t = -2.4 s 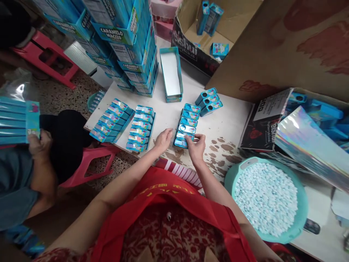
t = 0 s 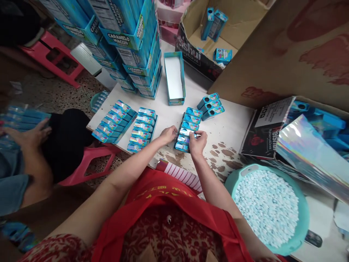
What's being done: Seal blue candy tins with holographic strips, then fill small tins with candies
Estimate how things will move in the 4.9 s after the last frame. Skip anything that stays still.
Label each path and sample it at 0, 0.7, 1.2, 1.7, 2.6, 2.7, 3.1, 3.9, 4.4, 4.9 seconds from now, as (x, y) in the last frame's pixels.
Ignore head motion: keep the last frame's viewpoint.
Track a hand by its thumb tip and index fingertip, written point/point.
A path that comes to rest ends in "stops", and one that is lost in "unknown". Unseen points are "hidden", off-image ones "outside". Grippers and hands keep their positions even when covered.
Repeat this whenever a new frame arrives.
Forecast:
holographic sealing strip: hidden (164, 161) (163, 161) (175, 150) (188, 124) stops
holographic sealing strip: hidden hidden hidden hidden hidden hidden (161, 158) (164, 157) (187, 119) (189, 116)
left hand: (177, 133)/(177, 132) (163, 158)/(162, 164) (164, 156)/(163, 161) (172, 150)/(172, 153) (185, 131)/(183, 127) (176, 137)/(177, 136) (160, 158)/(160, 163) (161, 155)/(164, 155) (179, 118)/(182, 115) (183, 113)/(182, 112)
right hand: (192, 132)/(196, 132) (166, 163)/(164, 158) (164, 166)/(164, 168) (180, 147)/(182, 150) (196, 124)/(199, 124) (198, 126)/(201, 125) (163, 163)/(160, 157) (165, 158)/(169, 160) (192, 119)/(194, 121) (194, 116)/(202, 114)

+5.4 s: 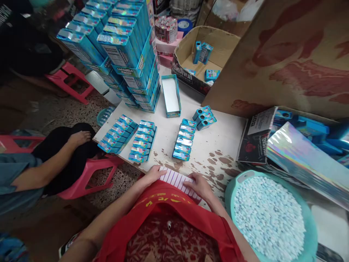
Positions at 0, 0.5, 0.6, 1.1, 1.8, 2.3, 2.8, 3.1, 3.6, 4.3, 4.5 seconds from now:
holographic sticker strip sheet: (178, 181) (176, 175) (174, 177) (150, 193) (152, 206) (162, 214) (169, 202) (168, 199) (172, 189) (177, 180) (179, 181)
left hand: (167, 172)/(165, 172) (159, 161)/(158, 164) (149, 177)/(151, 175) (107, 204)/(113, 196) (129, 197)/(123, 179) (174, 213)/(175, 210) (154, 187)/(153, 187) (154, 190)/(155, 191) (158, 177)/(158, 179) (192, 180)/(191, 182) (192, 178)/(191, 181)
right hand: (187, 179)/(189, 178) (197, 184)/(198, 177) (191, 190)/(197, 181) (174, 220)/(184, 196) (172, 244)/(171, 222) (178, 239)/(181, 218) (190, 206)/(190, 204) (190, 206)/(187, 204) (195, 192)/(195, 194) (202, 181)/(200, 178) (206, 182)/(203, 176)

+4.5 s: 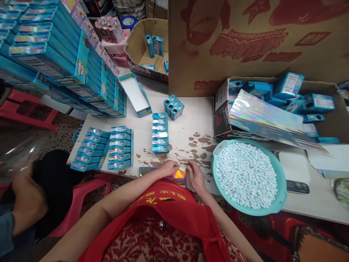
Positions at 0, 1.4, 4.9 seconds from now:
holographic sealing strip: (182, 169) (157, 147) hidden
left hand: (177, 168)/(177, 171) (154, 147)/(155, 149) unknown
right hand: (189, 166)/(186, 162) (161, 143)/(162, 145) (173, 122)/(166, 101)

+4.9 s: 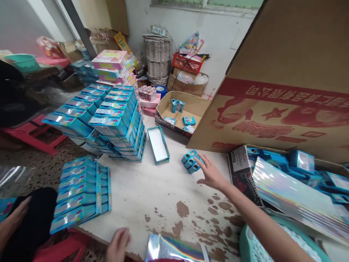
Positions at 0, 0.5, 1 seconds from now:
bunch of three blue tins: (191, 161) (186, 164) (174, 170)
right hand: (197, 181)/(194, 159) (190, 172)/(184, 152) (172, 180)/(181, 160)

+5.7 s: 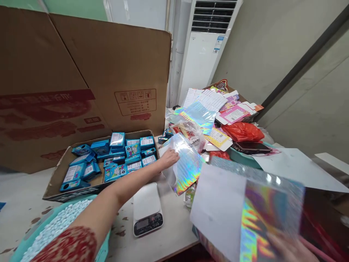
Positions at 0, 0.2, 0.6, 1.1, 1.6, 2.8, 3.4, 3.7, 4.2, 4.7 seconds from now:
stack of holographic sheets: hidden (208, 177) (182, 163) stops
white digital scale: (147, 209) (147, 209) (147, 209) (146, 209) (127, 219) (127, 217) (133, 211) (131, 212) (134, 218) (129, 220)
teal basket of candies: (60, 233) (60, 233) (60, 233) (60, 233) outside outside outside (43, 261) (48, 260) (51, 257)
loose holographic sheet: (184, 164) (172, 158) (190, 185) (190, 185) hidden hidden hidden hidden hidden hidden
left hand: (177, 158)/(176, 160) (164, 157)/(164, 160) (171, 159)/(180, 153) (140, 205)/(132, 204) (85, 220)/(86, 210) (11, 244)/(10, 245) (2, 254)/outside unknown

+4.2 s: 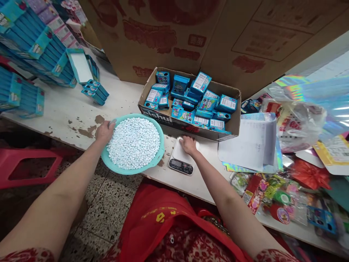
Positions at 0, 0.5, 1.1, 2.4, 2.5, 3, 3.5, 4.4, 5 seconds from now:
small blue candy tin: hidden hidden hidden hidden hidden hidden (209, 121) (213, 112) (139, 145)
handful of white candies: hidden hidden hidden hidden hidden hidden hidden (130, 133) (120, 133)
left hand: (113, 123)/(111, 123) (114, 123)/(110, 123) (114, 123)/(110, 123) (113, 124)/(111, 123) (113, 124)/(111, 124) (142, 137)/(143, 127) (149, 138)/(150, 137) (132, 123)/(133, 127) (115, 119)/(121, 127)
right hand: (180, 139)/(181, 137) (185, 178)/(184, 175) (182, 178)/(182, 175) (183, 184)/(183, 179) (181, 177)/(183, 172) (162, 158)/(162, 153) (208, 120)/(210, 117) (204, 117)/(211, 110) (137, 150)/(140, 142)

